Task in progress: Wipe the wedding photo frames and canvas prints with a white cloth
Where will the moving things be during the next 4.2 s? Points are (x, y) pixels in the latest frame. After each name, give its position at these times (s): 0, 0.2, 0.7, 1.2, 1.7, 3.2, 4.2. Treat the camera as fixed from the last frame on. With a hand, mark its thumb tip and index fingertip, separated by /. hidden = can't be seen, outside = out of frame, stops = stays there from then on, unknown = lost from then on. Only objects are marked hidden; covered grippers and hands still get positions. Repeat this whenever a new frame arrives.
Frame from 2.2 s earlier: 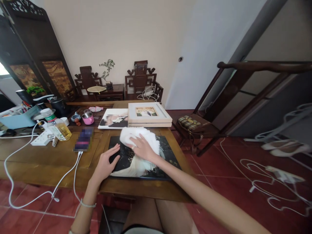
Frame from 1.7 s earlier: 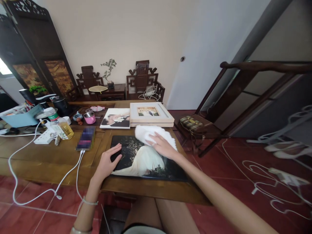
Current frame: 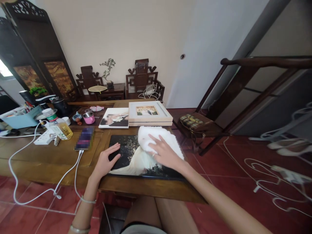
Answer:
white cloth: (160, 142) (157, 171) (165, 138) (161, 156) (154, 167) (157, 169) (159, 139)
right hand: (151, 152)/(147, 152) (158, 192)/(148, 193) (157, 145)/(153, 144) (158, 168)/(154, 169) (155, 184)/(149, 186) (161, 190)/(155, 193) (153, 150)/(151, 150)

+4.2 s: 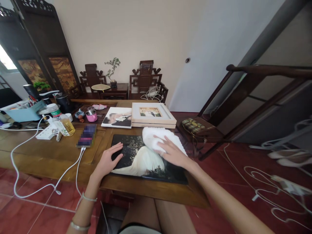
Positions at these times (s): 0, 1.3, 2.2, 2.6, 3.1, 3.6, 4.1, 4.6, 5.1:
white cloth: (163, 141) (175, 174) (165, 175) (151, 139) (150, 160) (145, 163) (143, 149) (151, 150) (135, 139)
left hand: (123, 154)/(126, 147) (123, 154)/(125, 147) (123, 154)/(125, 146) (123, 154)/(125, 146) (123, 154)/(125, 146) (121, 151)/(125, 145) (117, 148)/(119, 139) (122, 152)/(124, 144) (120, 152)/(123, 145)
right hand: (157, 151)/(154, 151) (176, 193)/(171, 196) (164, 196)/(156, 197) (141, 147)/(137, 144) (146, 179)/(137, 174) (139, 183)/(130, 179) (130, 161)/(125, 156) (144, 159)/(138, 157) (126, 142)/(126, 137)

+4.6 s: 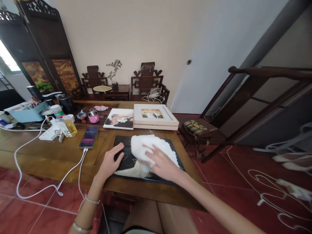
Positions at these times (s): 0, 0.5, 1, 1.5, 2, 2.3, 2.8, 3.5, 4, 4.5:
white cloth: (154, 151) (137, 140) (172, 148) (166, 148) (176, 177) (170, 150) (181, 165) (172, 143) (168, 156) (168, 175)
right hand: (146, 161)/(141, 159) (129, 143)/(128, 138) (163, 156)/(159, 156) (160, 156)/(157, 157) (176, 199)/(169, 202) (165, 160)/(162, 161) (177, 180)/(175, 183) (164, 151)/(161, 152) (162, 167)/(159, 168) (163, 192)/(154, 189)

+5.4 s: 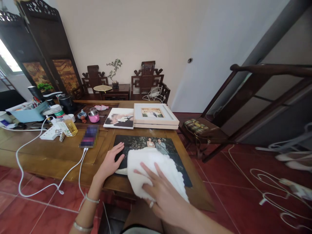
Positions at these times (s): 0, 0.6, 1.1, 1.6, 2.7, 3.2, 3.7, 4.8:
white cloth: (156, 174) (152, 172) (154, 139) (147, 160) (150, 142) (151, 160) (130, 138) (171, 139)
right hand: (153, 196)/(142, 192) (147, 193)/(137, 188) (145, 145)/(140, 144) (146, 176)/(138, 174) (138, 150)/(133, 146) (149, 176)/(143, 177) (120, 140)/(118, 139) (166, 147)/(162, 147)

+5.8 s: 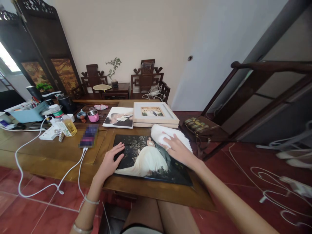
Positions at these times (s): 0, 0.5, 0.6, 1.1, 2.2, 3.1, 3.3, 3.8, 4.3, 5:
white cloth: (171, 139) (167, 166) (166, 148) (169, 181) (160, 141) (155, 139) (150, 162) (147, 140) (152, 174) (143, 170)
right hand: (166, 147)/(160, 147) (170, 183)/(164, 185) (163, 159)/(158, 159) (168, 204)/(162, 206) (150, 147)/(148, 147) (145, 145)/(142, 145) (146, 178)/(139, 177) (137, 148)/(135, 147) (152, 196)/(144, 196) (140, 193)/(134, 191)

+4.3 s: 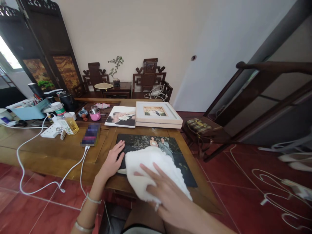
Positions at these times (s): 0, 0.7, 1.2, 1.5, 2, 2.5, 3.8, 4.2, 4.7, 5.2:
white cloth: (156, 174) (146, 170) (135, 141) (153, 141) (174, 143) (171, 173) (175, 140) (188, 175) (172, 142) (174, 182)
right hand: (156, 197)/(147, 197) (143, 194)/(137, 191) (123, 133)/(123, 131) (144, 145)/(143, 141) (164, 149)/(165, 152) (171, 191)/(169, 195) (168, 143)/(165, 143) (182, 193)/(181, 197) (165, 147)/(162, 147) (172, 204)/(168, 208)

